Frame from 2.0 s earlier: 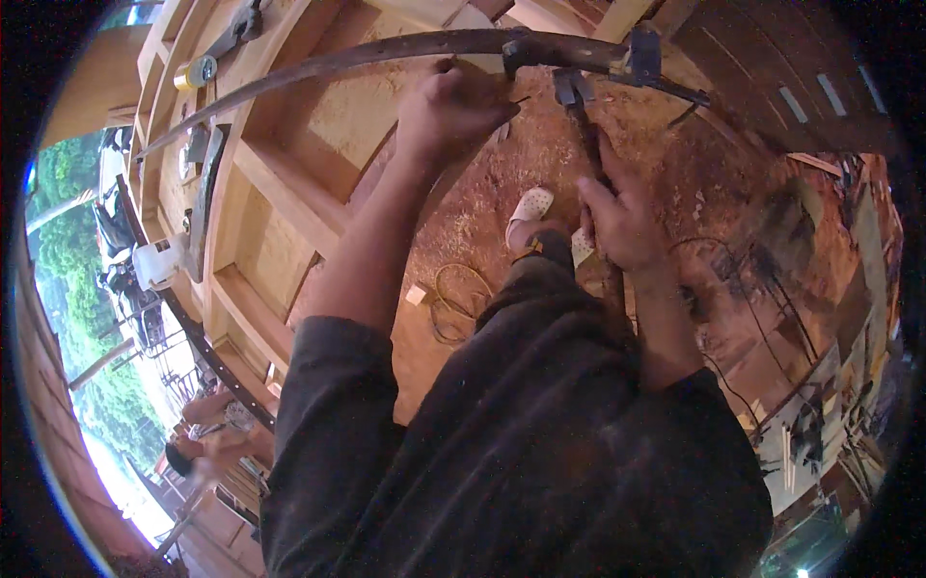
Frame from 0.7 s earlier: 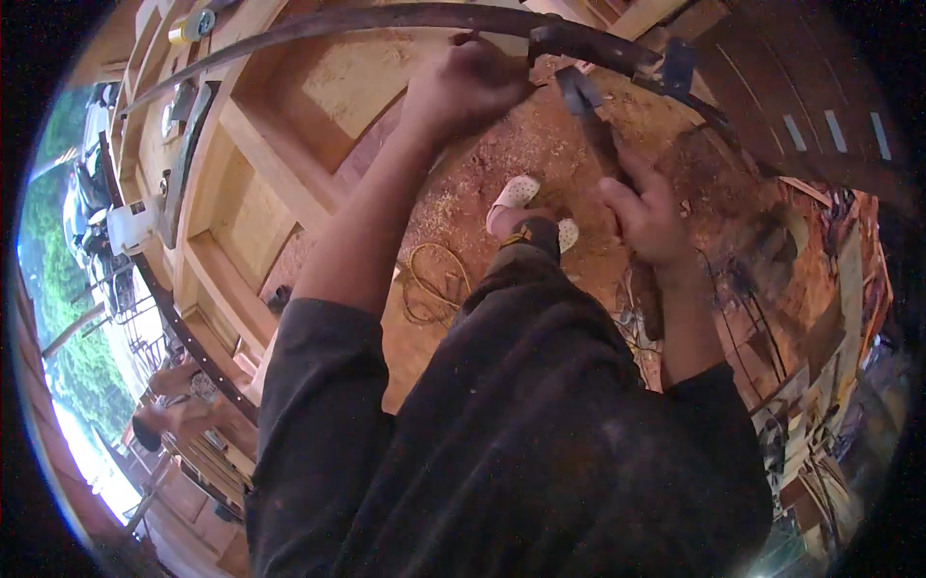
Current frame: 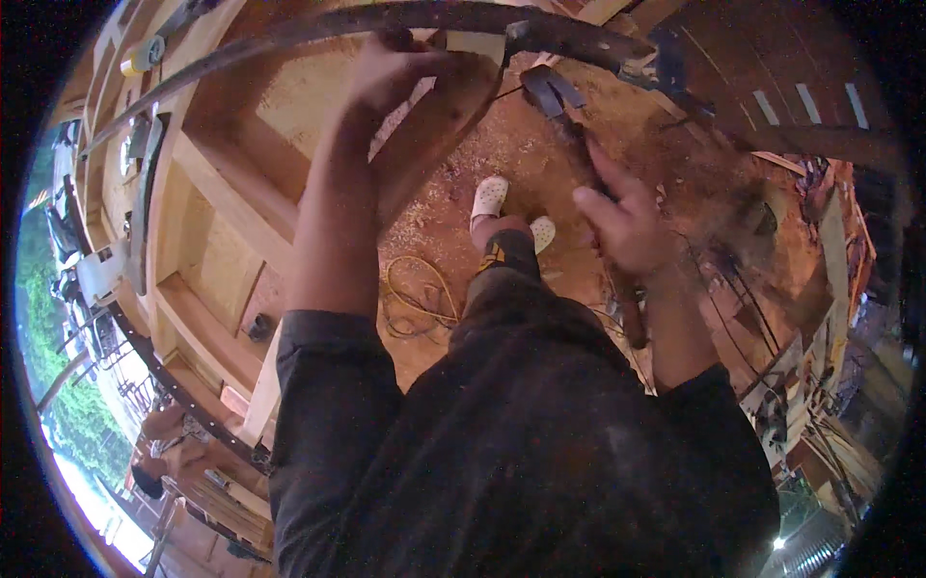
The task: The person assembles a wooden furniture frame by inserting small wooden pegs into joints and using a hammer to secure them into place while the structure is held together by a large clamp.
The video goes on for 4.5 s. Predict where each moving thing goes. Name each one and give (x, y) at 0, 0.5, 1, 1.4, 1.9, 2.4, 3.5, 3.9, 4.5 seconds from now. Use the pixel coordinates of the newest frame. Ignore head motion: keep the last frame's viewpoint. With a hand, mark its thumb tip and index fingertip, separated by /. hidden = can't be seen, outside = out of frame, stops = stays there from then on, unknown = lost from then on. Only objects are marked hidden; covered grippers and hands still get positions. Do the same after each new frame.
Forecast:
claw hammer with wooden handle: (583, 162) (596, 166) (614, 161) (583, 168) (578, 172) (603, 169) (595, 164) (569, 174) (572, 171)
left hand: (457, 53)/(443, 43) (468, 52)/(452, 59) (494, 78)/(478, 75) (490, 84)/(477, 80) (501, 64)/(488, 55) (508, 72)/(498, 56) unknown
right hand: (584, 187)/(580, 145) (592, 190)/(594, 144) (597, 186)/(604, 149) (591, 198)/(590, 153) (582, 198)/(582, 149) (583, 193)/(587, 141) (578, 193)/(575, 152) (575, 199)/(574, 148) (570, 195)/(570, 143)

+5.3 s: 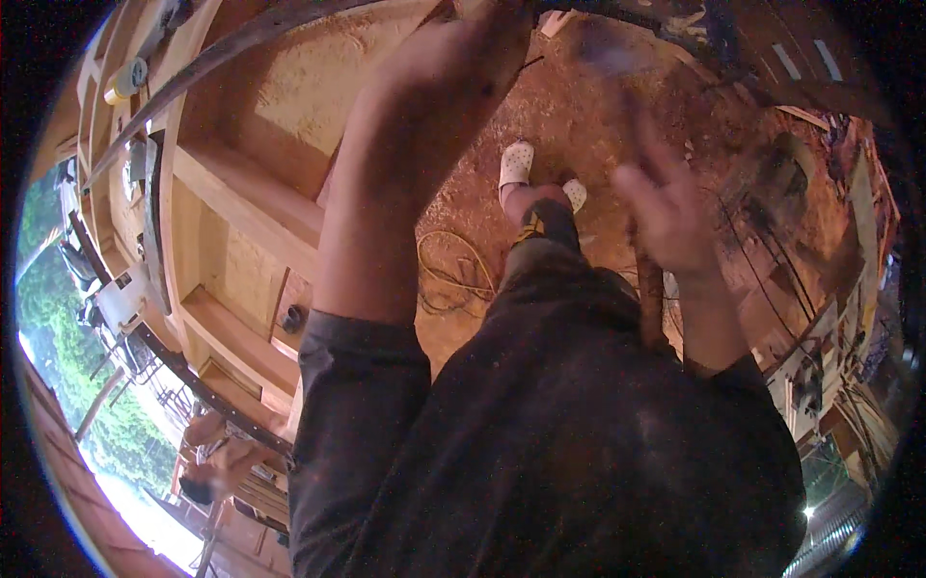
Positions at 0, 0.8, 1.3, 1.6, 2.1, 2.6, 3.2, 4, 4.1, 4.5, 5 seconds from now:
claw hammer with wooden handle: (634, 144) (651, 143) (621, 151) (619, 147) (609, 147) (655, 158) (674, 169) (670, 138) (650, 136) (620, 202) (614, 150)
right hand: (610, 183)/(606, 125) (635, 169)/(638, 115) (617, 178)/(613, 119) (624, 172)/(623, 107) (621, 176)/(622, 119) (653, 202)/(638, 167) (680, 187)/(664, 126) (661, 153)/(664, 108) (649, 159)/(654, 111) (622, 231)/(638, 197) (589, 149)/(608, 132)

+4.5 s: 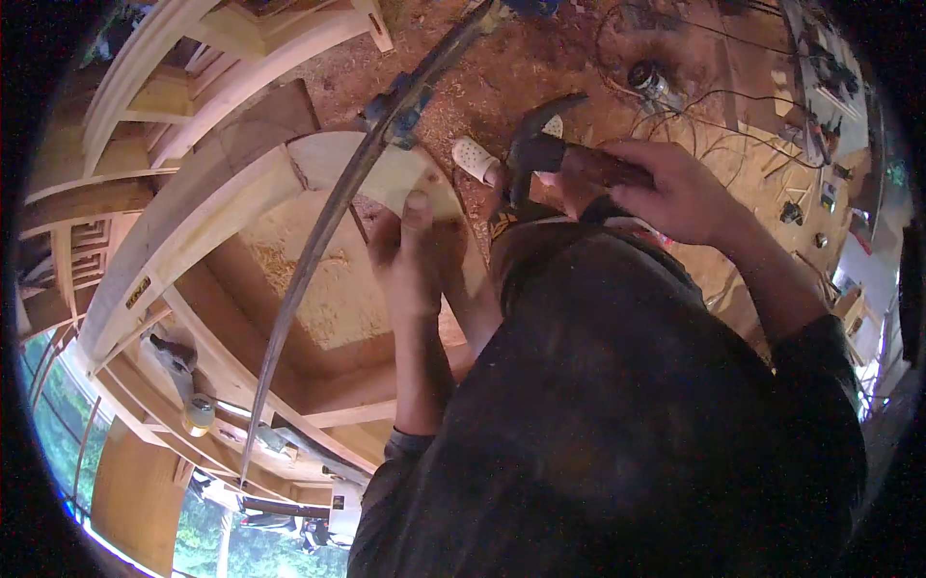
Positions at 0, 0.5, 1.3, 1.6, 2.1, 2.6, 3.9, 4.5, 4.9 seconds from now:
claw hammer with wooden handle: (593, 166) (547, 120) (514, 92) (515, 89) (527, 84) (526, 79) (552, 80) (549, 161) (520, 154)
left hand: (412, 198)/(419, 188) (393, 198)/(419, 203) (389, 203)/(407, 189) (397, 211)/(409, 196) (416, 219)/(412, 207) (434, 210)/(409, 189) (438, 224)/(418, 208) (407, 218)/(413, 200) (385, 203)/(406, 183)
right hand: (616, 190)/(600, 144) (534, 146)/(527, 106) (500, 106)/(498, 93) (500, 100)/(498, 81) (512, 116)/(511, 94) (521, 110)/(512, 75) (572, 100)/(551, 87) (545, 186)/(523, 175) (500, 177)/(496, 167)

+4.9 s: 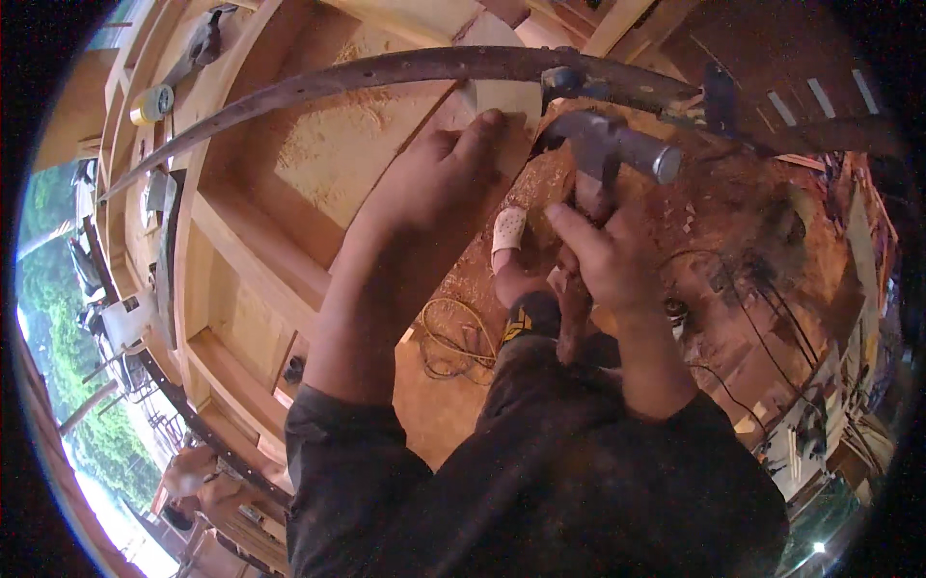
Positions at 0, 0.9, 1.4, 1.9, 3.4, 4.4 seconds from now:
claw hammer with wooden handle: (590, 210) (585, 223) (593, 231) (610, 281) (581, 278) (600, 236)
left hand: (477, 119)/(495, 138) (492, 122)/(471, 154) (456, 108)/(446, 144) (393, 105)/(391, 104) (559, 162)/(567, 152) (533, 139)/(524, 127)
right hand: (561, 205)/(563, 200) (551, 221)/(553, 223) (578, 230)/(583, 217) (599, 285)/(603, 274) (568, 272)/(574, 263) (595, 269)/(590, 252)

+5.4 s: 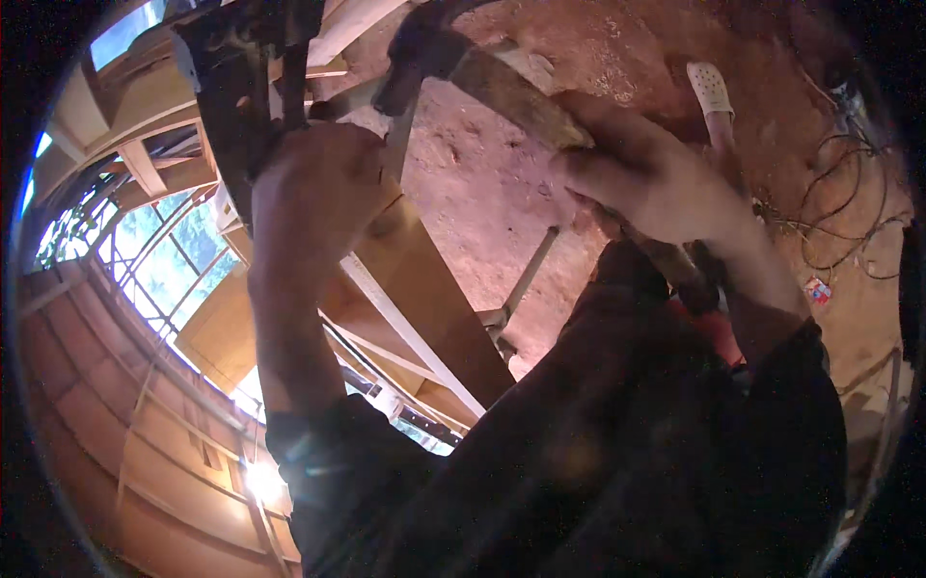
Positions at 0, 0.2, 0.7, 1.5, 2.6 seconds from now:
claw hammer with wooden handle: (543, 118) (543, 115) (547, 114) (534, 131) (709, 100)
thin dark nail: (382, 175) (380, 175) (380, 172) (378, 178) (432, 157)
left hand: (369, 153)/(369, 145) (374, 149)/(372, 142) (374, 149)/(375, 143) (373, 142)/(372, 151) (503, 179)/(517, 203)
right hand: (565, 166)/(547, 135) (564, 163)/(548, 135) (568, 161)/(557, 145) (553, 167)/(540, 127) (670, 78)/(674, 91)

